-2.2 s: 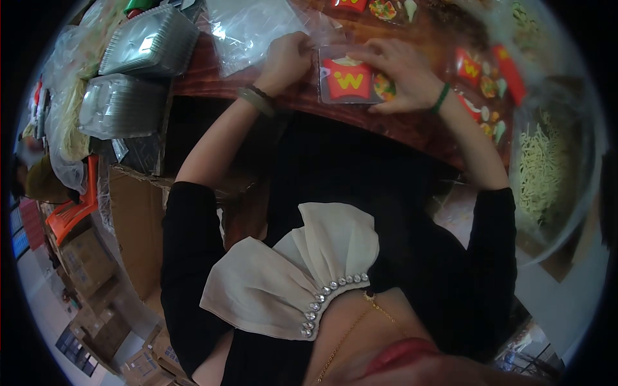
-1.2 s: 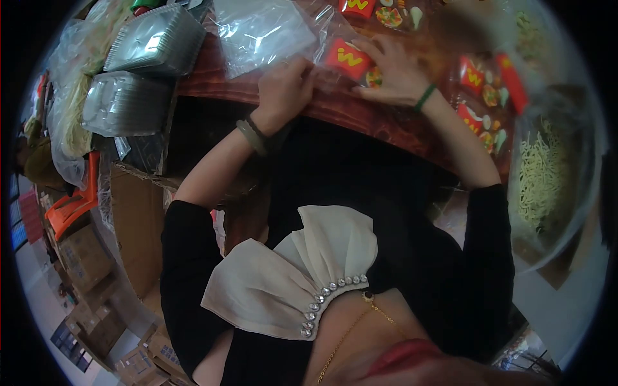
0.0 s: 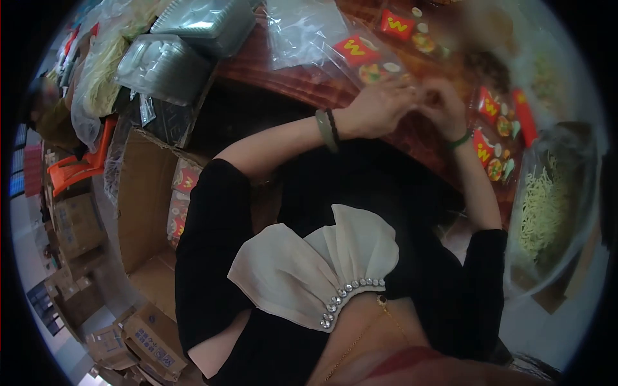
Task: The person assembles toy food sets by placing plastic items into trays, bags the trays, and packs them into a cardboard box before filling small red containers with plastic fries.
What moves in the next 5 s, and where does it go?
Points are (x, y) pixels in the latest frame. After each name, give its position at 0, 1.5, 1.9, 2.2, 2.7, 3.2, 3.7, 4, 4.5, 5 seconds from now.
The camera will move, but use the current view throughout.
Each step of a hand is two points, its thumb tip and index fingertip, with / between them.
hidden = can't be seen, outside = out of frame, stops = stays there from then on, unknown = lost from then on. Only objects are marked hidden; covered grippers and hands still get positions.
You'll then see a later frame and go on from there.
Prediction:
clear tray of toy food: (368, 66) (386, 144) (391, 133) (378, 138) (382, 152) (384, 151) (390, 165) (378, 167) stops
clear plastic bag: (368, 68) (385, 139) (391, 132) (379, 137) (382, 152) (384, 151) (390, 165) (378, 167) stops
left hand: (412, 105)/(423, 96) (363, 84)/(370, 87) (375, 104)/(381, 85) (374, 114)/(381, 93) (359, 129)/(367, 123) (384, 141)/(391, 119) (386, 255)/(410, 242) (361, 195)/(372, 179) (287, 101)/(287, 82) (206, 45)/(196, 32)
right hand: (416, 109)/(419, 92) (481, 95)/(475, 83) (434, 111)/(434, 105) (427, 131)/(430, 127) (430, 140)/(429, 142) (441, 146)/(436, 134) (425, 184)/(414, 171) (364, 110)/(363, 76) (186, 31)/(202, 23) (204, 22)/(213, 12)

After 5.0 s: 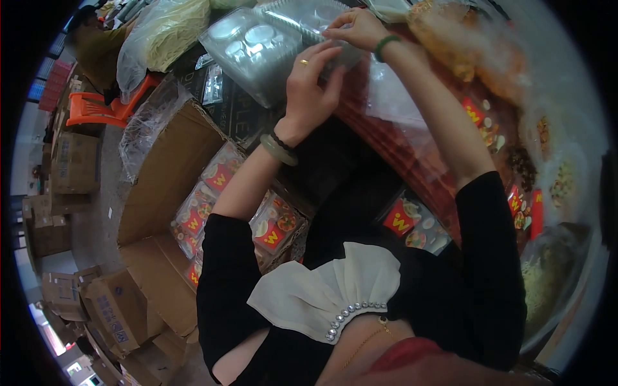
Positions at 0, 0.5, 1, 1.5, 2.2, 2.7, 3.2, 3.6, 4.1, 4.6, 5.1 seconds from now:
clear tray of toy food: (484, 124) (484, 126) (485, 129) (481, 127) (470, 128) (471, 132) (471, 136) (480, 181) (458, 169) (463, 162) (461, 165)
clear plastic bag: hidden hidden hidden hidden (419, 100) (419, 104) (417, 102) (423, 105) (427, 108) (437, 114) (462, 158)
clear plastic tray lid: (309, 19) outside (494, 127) (491, 128) (477, 131) (477, 134) (476, 139) (486, 182) (464, 172) (468, 164) (466, 166)
left hand: (341, 68)/(340, 50) (341, 41)/(291, 5) (478, 107)/(479, 104) (475, 117)/(471, 112) (437, 159)/(447, 154) (432, 143)/(430, 133) (423, 134)/(422, 127) (433, 134)/(429, 125) (433, 131)/(438, 123) (441, 144)/(447, 138) (452, 150)/(462, 143)
right hand: (324, 35)/(332, 29) (384, 18)/(386, 4) (495, 143)/(509, 113) (478, 149)/(489, 107) (460, 139)/(481, 112) (462, 145)/(481, 115) (458, 144)/(475, 114) (470, 194)/(485, 156) (451, 182)/(459, 144) (452, 171)/(465, 134) (463, 190)/(480, 150)

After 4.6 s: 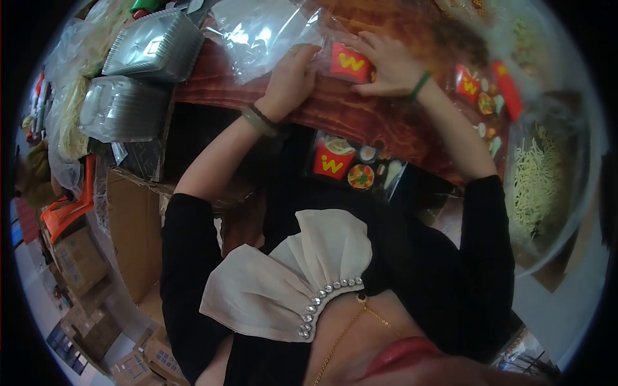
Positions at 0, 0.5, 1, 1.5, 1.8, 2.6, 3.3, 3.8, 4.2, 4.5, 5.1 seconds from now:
clear tray of toy food: (368, 68) (361, 72) (343, 72) (343, 149) (345, 148) (345, 151) (365, 172) (353, 179) (341, 167) stops
clear plastic bag: (288, 39) (349, 65) (344, 75) (342, 145) (344, 144) (345, 152) (365, 176) (353, 179) (341, 167) stops
clear plastic tray lid: hidden hidden hidden hidden hidden hidden hidden hidden (114, 66) (112, 73) outside
left hand: (319, 64)/(323, 54) (337, 63)/(344, 48) (423, 119)/(436, 117) (316, 90)/(323, 89) (318, 85)/(326, 80) (313, 121)/(314, 120) (335, 205)/(345, 185) (333, 177)/(348, 156) (250, 104)/(241, 76) (171, 77)/(148, 65) (115, 49)/(60, 79)
right hand: (359, 84)/(348, 36) (383, 99)/(376, 43) (416, 89)/(418, 50) (377, 62)/(384, 56) (317, 82)/(314, 70) (382, 111)/(378, 107) (420, 127)/(394, 123) (346, 111)/(337, 82) (137, 78)/(112, 57) (134, 82)/(104, 67) (252, 17)/outside

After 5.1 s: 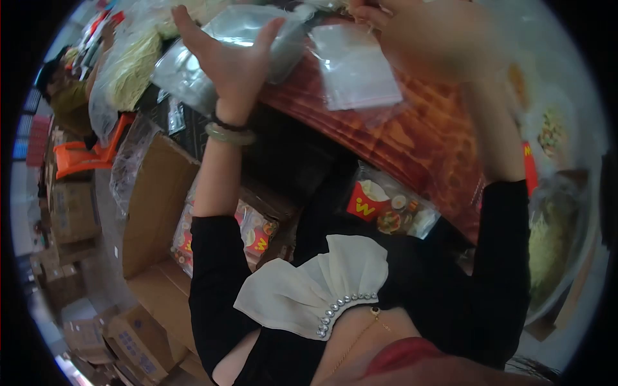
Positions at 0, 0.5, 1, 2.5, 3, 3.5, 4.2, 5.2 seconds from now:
clear tray of toy food: (501, 210) (501, 210) (492, 206) (446, 155) (442, 158) (430, 149) (426, 139) (445, 157)
clear plastic bag: hidden (394, 85) (394, 85) (380, 81) (376, 78) (376, 78) (383, 80) (400, 88)
clear plastic tray lid: (338, 12) (505, 199) (496, 206) (449, 156) (445, 158) (433, 150) (429, 140) (449, 157)
left hand: (281, 19)/(207, 2) (495, 163)/(496, 164) (427, 129)/(425, 109) (388, 96)/(379, 93) (385, 97)/(379, 90) (389, 102)/(383, 94) (400, 105)/(397, 99) (411, 117)/(405, 104)
right hand: (382, 62)/(361, 12) (495, 214)/(514, 172) (482, 228)/(498, 192) (439, 175)/(451, 133) (439, 177)/(444, 134) (430, 170)/(432, 129) (427, 155)/(429, 110) (451, 172)/(445, 131)

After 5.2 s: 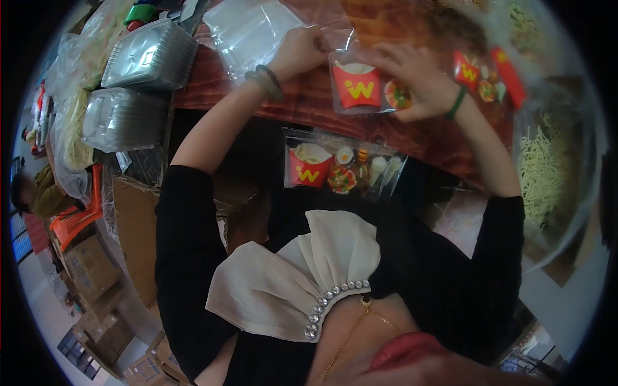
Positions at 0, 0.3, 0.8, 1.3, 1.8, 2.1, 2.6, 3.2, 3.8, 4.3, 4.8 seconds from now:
clear tray of toy food: (382, 88) (380, 82) (380, 78) (369, 71) (357, 74) (356, 79) (350, 73) (344, 72) (337, 74) (279, 95) (352, 155)
clear plastic bag: (290, 33) (293, 33) (293, 37) (307, 42) (342, 60) (351, 71) (347, 71) (344, 72) (337, 74) (279, 95) (350, 147)
clear plastic tray lid: (382, 88) (379, 83) (379, 78) (369, 71) (358, 73) (356, 78) (348, 72) hidden hidden hidden hidden
left hand: (332, 56)/(320, 45) (331, 53)/(330, 40) (325, 46)/(329, 41) (321, 63)/(319, 54) (343, 71)/(342, 64) (341, 60)/(346, 53) (332, 54)/(337, 44) (350, 80)/(358, 71) (337, 75)/(350, 65) (383, 89)/(408, 72) (306, 81)/(318, 77)
right hand: (400, 103)/(369, 58) (396, 99)/(368, 52) (394, 93)/(363, 37) (376, 90)/(358, 41) (366, 102)/(371, 40) (396, 119)/(377, 86) (388, 104)/(373, 77) (382, 112)/(371, 89) (380, 106)/(369, 92) (397, 62)/(397, 45) (369, 60)/(366, 56)

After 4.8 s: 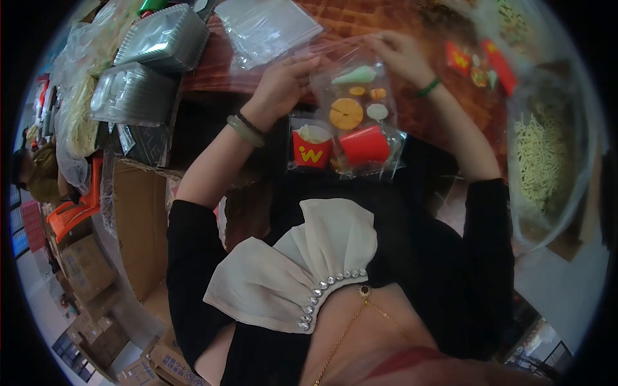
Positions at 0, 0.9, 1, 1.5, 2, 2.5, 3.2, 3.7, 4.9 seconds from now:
clear tray of toy food: (357, 116) (336, 117) (342, 117) (343, 129) (340, 111) (332, 149) (337, 141) stops
clear plastic bag: (355, 108) (337, 108) (341, 111) (343, 128) (340, 111) (333, 149) (337, 141) stops
clear plastic tray lid: hidden hidden hidden hidden hidden hidden (135, 54) (136, 53) (151, 1)
left hand: (313, 57)/(323, 57) (308, 54)/(315, 50) (303, 59)/(309, 54) (290, 90)/(298, 75) (315, 118)/(321, 81) (302, 132)/(250, 87) (300, 139)/(273, 105) (169, 55)/(139, 49) (165, 39)/(142, 41)
right hand: (369, 41)/(366, 40) (363, 16)/(357, 18) (402, 26)/(394, 27) (385, 88)/(384, 90) (418, 71)/(408, 85) (363, 144)/(357, 123) (149, 48)/(148, 40) (157, 41)/(158, 34) (161, 18)/outside

